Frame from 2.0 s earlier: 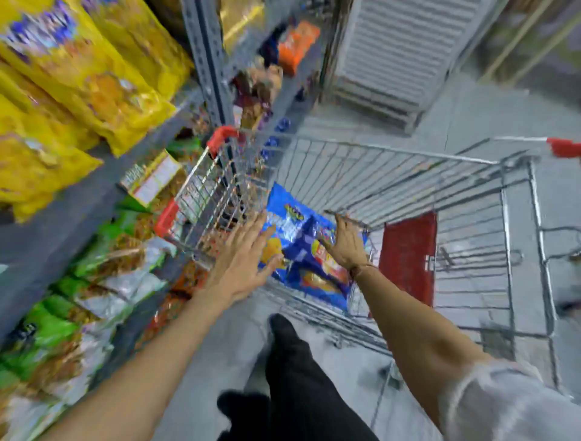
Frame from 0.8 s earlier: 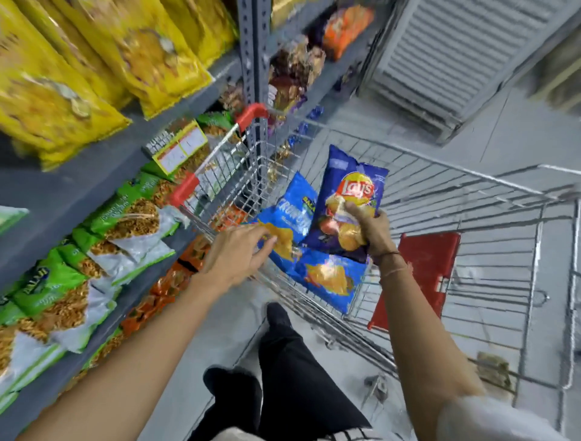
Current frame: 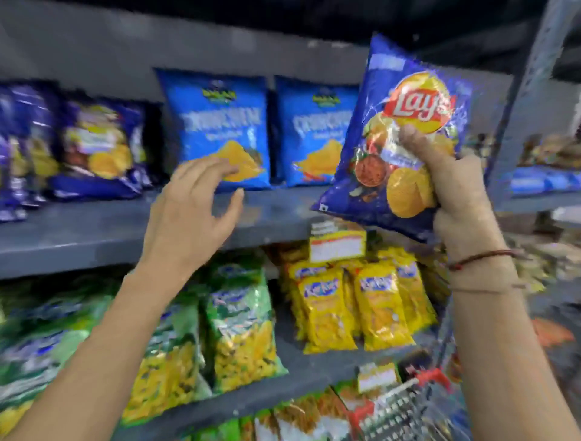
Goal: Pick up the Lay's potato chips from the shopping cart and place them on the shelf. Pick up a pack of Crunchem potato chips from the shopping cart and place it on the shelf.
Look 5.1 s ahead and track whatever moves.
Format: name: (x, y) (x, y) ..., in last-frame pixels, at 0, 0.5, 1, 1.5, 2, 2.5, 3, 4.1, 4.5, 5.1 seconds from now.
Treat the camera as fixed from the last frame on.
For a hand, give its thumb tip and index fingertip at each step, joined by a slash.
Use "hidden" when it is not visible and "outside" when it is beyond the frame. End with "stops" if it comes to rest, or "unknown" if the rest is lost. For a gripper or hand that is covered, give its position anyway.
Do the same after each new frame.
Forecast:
dark blue Lay's chips bag: (399, 141) (154, 121) (130, 170) (114, 162) stops
blue Crunchem chips bag: outside outside outside outside outside outside outside (552, 346) (512, 177) (348, 130)
left hand: (239, 190)/(233, 171) (60, 224)/(47, 203) (53, 229)/(52, 225) (166, 236)/(172, 227) (416, 391)/(418, 376) outside outside (517, 351)/(505, 328) (476, 182)/(454, 165) (334, 125)/(324, 123)
right hand: (400, 130)/(415, 133) (100, 102)/(141, 107) (86, 142)/(140, 153) (213, 163)/(241, 158) (478, 396)/(494, 401) outside outside (569, 366)/(578, 355) (527, 185)/(526, 176) (365, 114)/(380, 119)

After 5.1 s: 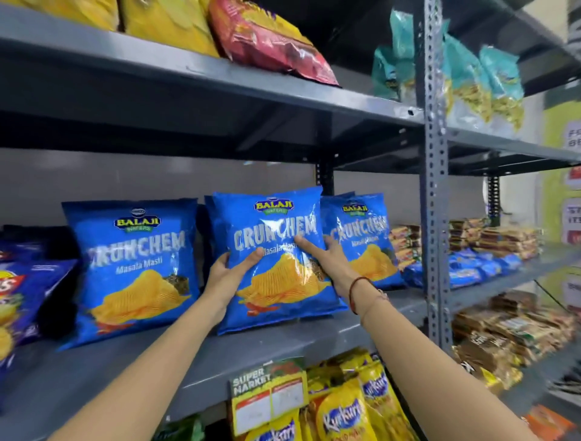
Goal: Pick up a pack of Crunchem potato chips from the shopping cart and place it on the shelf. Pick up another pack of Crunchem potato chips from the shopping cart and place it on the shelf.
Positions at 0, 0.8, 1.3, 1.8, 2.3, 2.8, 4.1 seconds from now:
blue Crunchem chips bag: outside outside outside outside outside outside (211, 259)
left hand: (262, 251)/(254, 249) (350, 354)/(328, 319) outside outside outside outside (194, 278)/(186, 244)
right hand: (295, 236)/(316, 233) (412, 345)/(418, 335) outside unknown

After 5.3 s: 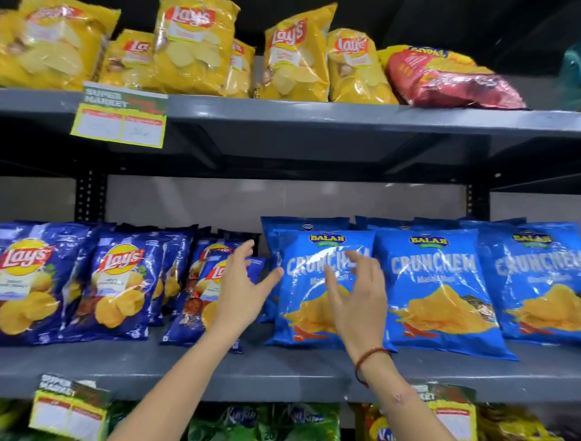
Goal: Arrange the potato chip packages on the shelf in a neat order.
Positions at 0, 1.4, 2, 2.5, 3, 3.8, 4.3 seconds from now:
dark blue Lay's chips bag: (209, 300) (200, 283) (195, 284) stops
blue Crunchem chips bag: (436, 289) (436, 289) (436, 289) (436, 289) (436, 289) (429, 288) (425, 278)
blue Crunchem chips bag: (322, 287) (322, 287) (324, 289) (314, 279) (307, 280) stops
left hand: (280, 269)/(252, 241) (170, 316)/(160, 284) (306, 251)/(306, 267) (300, 252)/(294, 255) (289, 252)/(261, 242) (431, 315)/(382, 290) (424, 314)/(386, 281)
right hand: (328, 267)/(346, 255) (206, 304)/(228, 276) (340, 285)/(365, 273) (323, 294)/(334, 275) (321, 292)/(338, 269) (458, 324)/(458, 298) (452, 315)/(452, 292)

